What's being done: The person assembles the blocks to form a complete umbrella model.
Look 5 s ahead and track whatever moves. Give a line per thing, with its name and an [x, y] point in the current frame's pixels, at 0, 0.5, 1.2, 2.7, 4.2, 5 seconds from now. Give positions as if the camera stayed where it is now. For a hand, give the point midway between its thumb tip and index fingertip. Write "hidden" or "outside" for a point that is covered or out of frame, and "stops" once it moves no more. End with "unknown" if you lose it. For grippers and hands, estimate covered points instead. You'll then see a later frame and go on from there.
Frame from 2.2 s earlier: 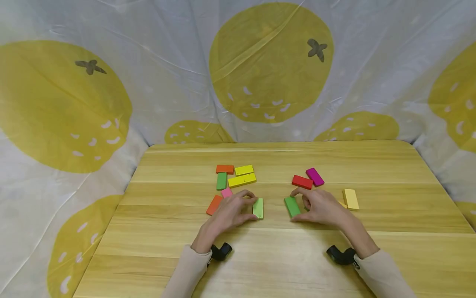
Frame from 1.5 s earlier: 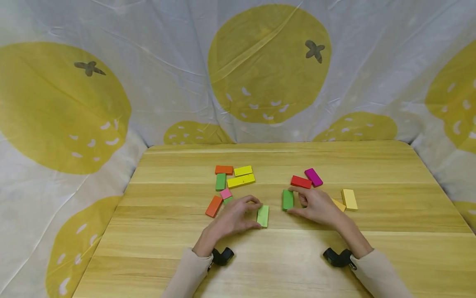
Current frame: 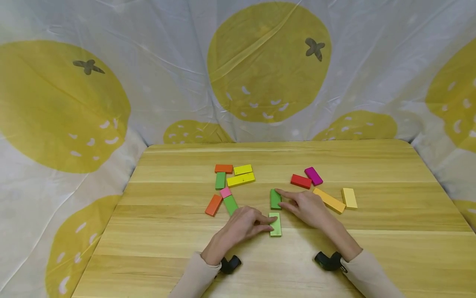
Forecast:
green block: hidden hidden hidden [315, 208] [301, 210] [282, 240]
right hand: [272, 199] [272, 199] [271, 199] [304, 204] [297, 214] [278, 244]

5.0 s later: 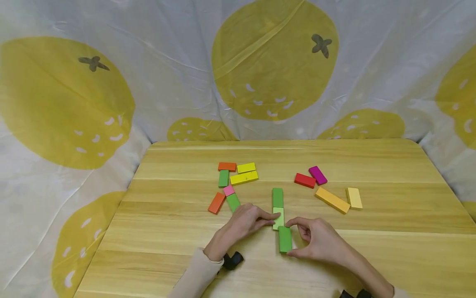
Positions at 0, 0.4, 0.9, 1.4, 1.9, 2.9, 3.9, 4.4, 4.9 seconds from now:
long light orange block: [332, 199] [332, 199] [332, 199] [332, 199] [332, 199] [329, 197] [318, 195] [305, 191] [299, 180]
right hand: [281, 243] [275, 249] [272, 248] [271, 247] [272, 247] [319, 193] [313, 195] [301, 192] [295, 181]

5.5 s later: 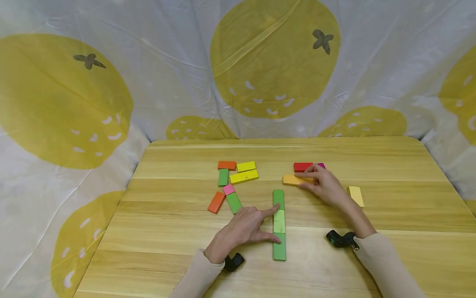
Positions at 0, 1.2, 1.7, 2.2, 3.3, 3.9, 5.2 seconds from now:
right hand: [294, 181] [287, 187] [285, 187] [277, 202] [276, 206] unknown

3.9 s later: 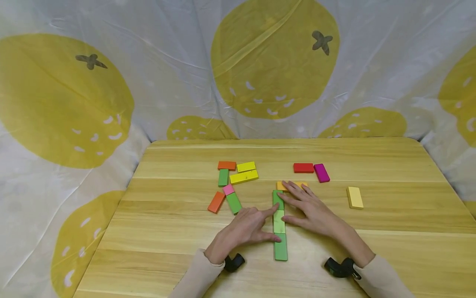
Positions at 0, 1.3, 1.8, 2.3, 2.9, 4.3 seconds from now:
long yellow block: [244, 176] [244, 176] [249, 179] [259, 184] stops
left hand: [276, 224] [237, 178] [240, 180] [250, 185] [254, 186] [254, 187]

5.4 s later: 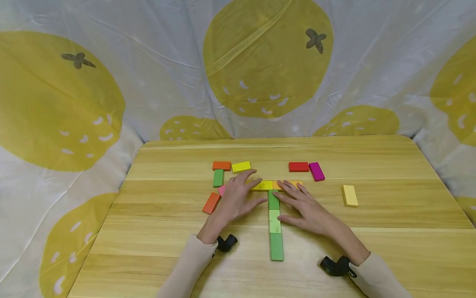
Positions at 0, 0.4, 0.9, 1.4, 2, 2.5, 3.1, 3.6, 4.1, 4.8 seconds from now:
magenta block: [317, 171] [317, 171] [317, 171] [317, 172] [317, 176] [312, 180] [308, 174] stops
left hand: [259, 190] [274, 210] [275, 212] [279, 215] unknown

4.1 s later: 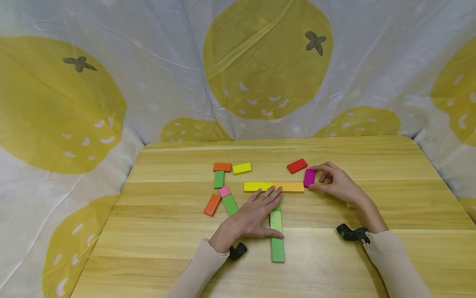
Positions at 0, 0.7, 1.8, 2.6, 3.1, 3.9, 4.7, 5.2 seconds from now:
right hand: [305, 179] [305, 179] [296, 167] [291, 163] [296, 161] [299, 160] [302, 161] [303, 161]

